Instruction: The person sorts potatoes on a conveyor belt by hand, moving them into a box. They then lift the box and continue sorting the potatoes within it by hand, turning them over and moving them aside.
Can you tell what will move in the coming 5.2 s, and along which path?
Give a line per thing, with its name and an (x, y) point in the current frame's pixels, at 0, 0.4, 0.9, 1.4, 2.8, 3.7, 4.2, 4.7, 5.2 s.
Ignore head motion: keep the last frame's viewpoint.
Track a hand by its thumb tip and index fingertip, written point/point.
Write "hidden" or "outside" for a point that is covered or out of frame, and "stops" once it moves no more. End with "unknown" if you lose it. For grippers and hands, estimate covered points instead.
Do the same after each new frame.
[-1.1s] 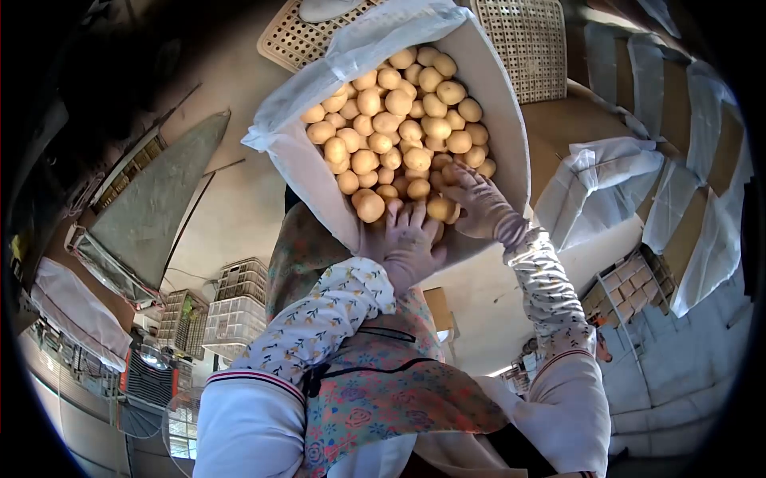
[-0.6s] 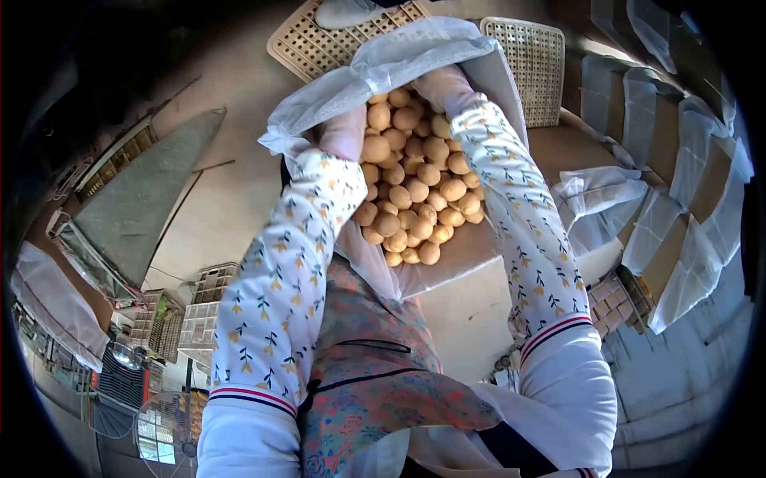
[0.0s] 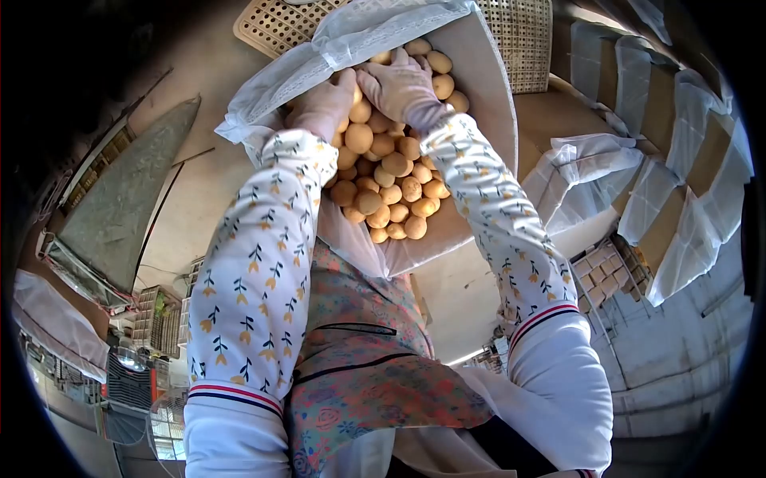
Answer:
oval yellow potato: hidden hidden hidden hidden hidden (395, 100) (395, 100) (384, 84) (428, 148)
pile of small yellow potatoes: (389, 143) (387, 128) (385, 130) (392, 152) (398, 149) (392, 141) (391, 149) (396, 141) (398, 134)
left hand: (353, 70)/(324, 76) (409, 192)/(394, 174) (423, 197)/(415, 186) (323, 70)/(304, 71) (340, 73)/(360, 81) (411, 280)/(414, 252) (382, 95)/(348, 86) (377, 101)/(353, 81) (383, 168)/(380, 135)
right hand: (357, 76)/(364, 64) (407, 196)/(403, 164) (445, 205)/(450, 201) (369, 34)/(378, 13) (376, 69)/(384, 60) (450, 235)/(453, 206) (409, 121)/(416, 104) (412, 96)/(415, 76) (396, 194)/(391, 131)

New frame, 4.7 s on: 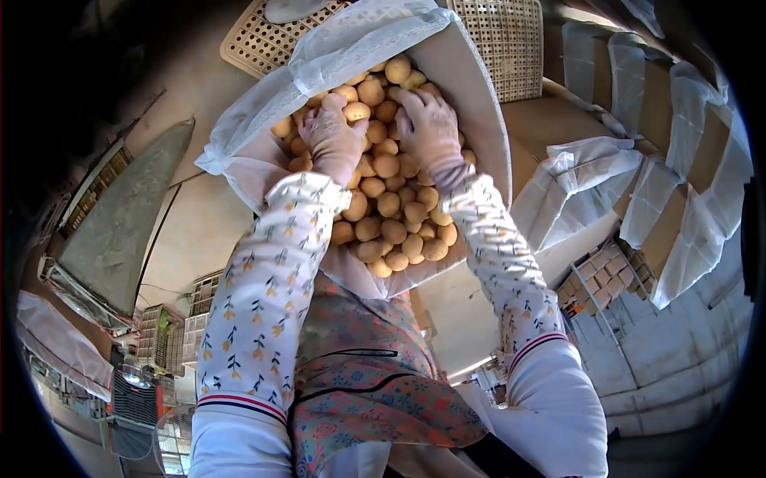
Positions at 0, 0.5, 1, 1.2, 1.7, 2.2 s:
oval yellow potato: (356, 112) (375, 208) (369, 301) (376, 340) (381, 311) (405, 289)
left hand: (365, 121)/(339, 101) (364, 198)/(361, 163) (342, 208)/(368, 211) (354, 222)/(367, 192) (381, 263)/(366, 204) (400, 270)/(397, 233)
right hand: (399, 114)/(402, 93) (380, 224)/(371, 158) (392, 216)/(380, 194) (400, 221)/(383, 194) unknown

